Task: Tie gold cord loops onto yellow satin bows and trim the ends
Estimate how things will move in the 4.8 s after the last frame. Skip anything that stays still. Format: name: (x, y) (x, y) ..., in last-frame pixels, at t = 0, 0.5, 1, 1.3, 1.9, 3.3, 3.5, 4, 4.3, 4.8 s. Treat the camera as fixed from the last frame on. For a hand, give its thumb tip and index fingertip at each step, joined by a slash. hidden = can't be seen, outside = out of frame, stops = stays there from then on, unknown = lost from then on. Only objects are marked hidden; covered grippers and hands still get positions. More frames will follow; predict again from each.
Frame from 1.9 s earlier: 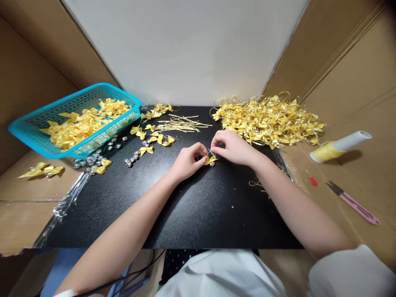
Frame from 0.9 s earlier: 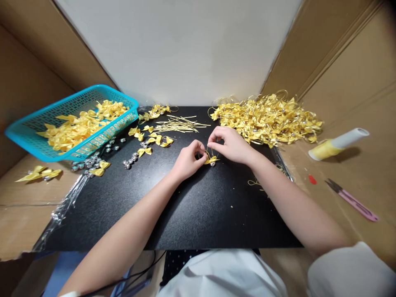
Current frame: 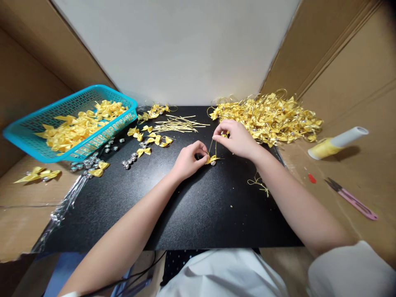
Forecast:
yellow satin bow with bell and gold loop: (213, 159) (213, 162) (213, 162) (214, 164) (214, 166) (214, 160) (214, 162) (215, 168) (215, 166) (217, 160)
length of thin yellow thread: (213, 146) (215, 144) (217, 143) (219, 146) (228, 186) (211, 176) (213, 176) (217, 180) (220, 181) (220, 178)
left hand: (208, 158)/(206, 154) (208, 160)/(206, 156) (208, 160)/(205, 159) (208, 160)/(207, 159) (208, 160)/(204, 165) (211, 165)/(208, 169) (212, 166)/(208, 172) (214, 169)/(210, 175) (213, 169)/(212, 171) (214, 164)/(213, 164)
right hand: (214, 137)/(216, 140) (218, 131)/(220, 135) (224, 128)/(227, 132) (226, 137)/(229, 140) (231, 163)/(230, 166) (216, 164)/(218, 166) (217, 164)/(219, 170) (218, 168)/(224, 175) (220, 164)/(223, 172) (220, 160)/(223, 170)

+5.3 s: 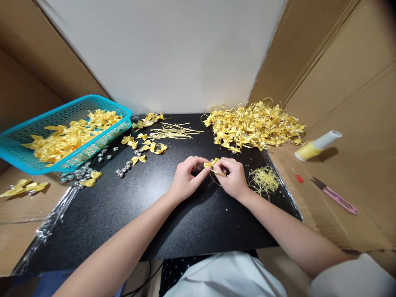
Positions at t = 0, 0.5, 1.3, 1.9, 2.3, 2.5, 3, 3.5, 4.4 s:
yellow satin bow with bell and gold loop: (211, 164) (209, 165) (209, 164) (209, 163) (208, 162) (208, 161) (209, 164) (213, 169) (221, 173)
pink thread snips: (334, 196) (334, 196) (334, 196) (334, 196) (334, 196) (334, 196) (334, 196) (334, 196) (305, 178)
length of thin yellow thread: (214, 180) (215, 182) (216, 182) (222, 184) (222, 182) (221, 182) (221, 183) (233, 177) (239, 188)
left hand: (209, 168)/(209, 167) (209, 166)/(208, 168) (206, 166)/(209, 166) (209, 166)/(204, 159) (211, 166)/(201, 165) (209, 165)/(202, 163) (208, 164)/(206, 161) (212, 168)/(211, 169) (221, 179)/(219, 173)
right hand: (214, 165)/(218, 176) (216, 167)/(218, 173) (215, 165)/(215, 172) (214, 164)/(212, 166) (211, 163)/(212, 164) (212, 164)/(211, 165) (211, 165)/(217, 160) (238, 178)/(234, 174) (306, 180)/(302, 177)

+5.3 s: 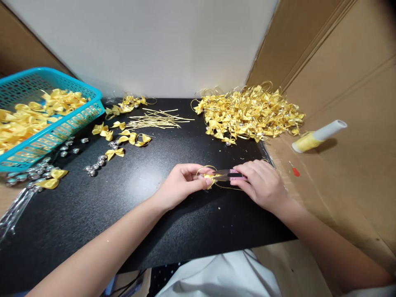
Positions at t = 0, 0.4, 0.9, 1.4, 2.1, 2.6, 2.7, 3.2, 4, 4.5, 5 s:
pink thread snips: (228, 175) (227, 177) (259, 185) (224, 193) (230, 196) (231, 192) (231, 195) (246, 179) (229, 177) stops
length of thin yellow thread: (225, 187) (224, 187) (227, 189) hidden hidden hidden hidden (228, 192) (221, 189) (221, 190) (218, 191)
left hand: (215, 184)/(213, 179) (216, 185)/(215, 179) (216, 182)/(217, 177) (213, 183)/(216, 183) (211, 187)/(215, 188) (214, 187)/(213, 191) (213, 187)/(213, 192) (213, 183)/(214, 180) (215, 184)/(204, 179) (215, 184)/(203, 180) (210, 185)/(202, 183)
right hand: (231, 180)/(234, 172) (232, 181)/(233, 174) (235, 188)/(243, 177) (219, 185)/(217, 191) (220, 191)/(224, 199) (220, 189)/(223, 195) (220, 191)/(226, 198) (251, 188)/(236, 182) (227, 180)/(231, 179) (227, 180)/(231, 180) (226, 182)/(231, 183)

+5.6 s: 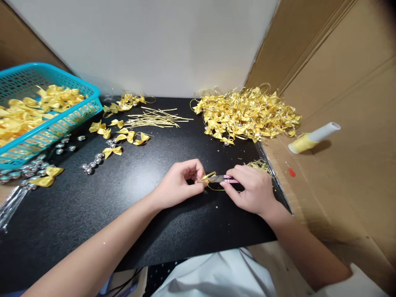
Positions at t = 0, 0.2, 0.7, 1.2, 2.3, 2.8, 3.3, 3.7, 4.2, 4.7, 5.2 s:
yellow satin bow with bell and gold loop: (206, 177) (206, 177) (205, 168) (207, 166) (208, 168) (207, 169) (208, 165) (213, 167) (212, 168) (213, 167) (212, 172)
pink thread snips: (225, 179) (225, 179) (284, 156) (230, 179) (226, 176) (223, 176) (240, 170) (234, 176) (232, 176) (240, 172) (291, 172)
left hand: (209, 185)/(199, 182) (208, 186)/(199, 182) (206, 174)/(201, 167) (211, 172)/(204, 167) (210, 175)/(201, 171) (210, 174)/(201, 173) (208, 171)/(202, 167) (209, 176)/(205, 176) (207, 179)/(206, 182) (209, 176)/(206, 178) (191, 168)/(205, 176)
right hand: (222, 181)/(228, 181) (222, 181)/(228, 182) (277, 160)/(281, 153) (230, 184)/(229, 177) (225, 178)/(225, 174) (224, 178)/(224, 175) (235, 174)/(235, 169) (229, 178)/(227, 176) (228, 178)/(227, 177) (235, 171)/(234, 169) (288, 170)/(292, 169)

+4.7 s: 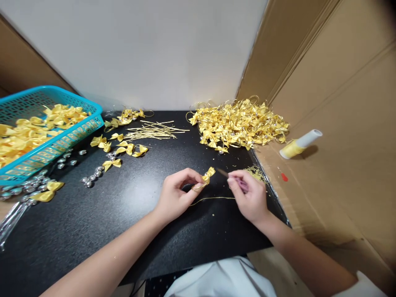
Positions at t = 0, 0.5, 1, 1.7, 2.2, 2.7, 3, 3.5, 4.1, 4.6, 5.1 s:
pink thread snips: (233, 179) (284, 177) (285, 181) stops
left hand: (204, 185)/(202, 186) (187, 177)/(201, 185) (205, 184)/(197, 183) (209, 182)/(207, 178) (210, 188)/(206, 185) (208, 184)/(203, 181) (208, 184)/(203, 181) (208, 183)/(203, 181) (204, 179)/(203, 177) (206, 181)/(204, 181) (207, 184)/(203, 183)
right hand: (229, 179)/(228, 177) (281, 175)/(285, 174) (207, 172)/(215, 183) (208, 172)/(218, 184) (210, 178)/(211, 184) (223, 176)/(223, 180) (217, 178)/(219, 179) (209, 183)/(213, 181) (212, 184)/(216, 183) (209, 184)/(209, 185) (210, 184)/(212, 186)

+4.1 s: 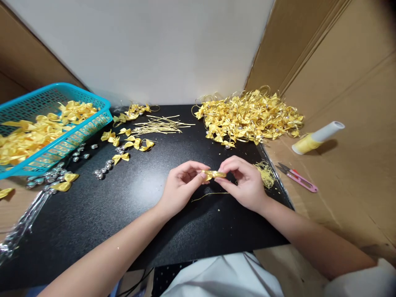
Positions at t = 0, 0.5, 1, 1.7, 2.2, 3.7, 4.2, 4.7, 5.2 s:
left hand: (209, 174)/(208, 172) (211, 175)/(210, 175) (212, 179)/(208, 177) (211, 183)/(211, 186) (210, 185)/(209, 188) (208, 172)/(208, 175) (207, 172)/(207, 172) (210, 174)/(207, 170) (208, 177)/(211, 175)
right hand: (217, 178)/(221, 178) (214, 178)/(214, 179) (216, 179)/(217, 180) (215, 181)/(216, 183) (217, 183)/(218, 189) (220, 173)/(219, 182) stops

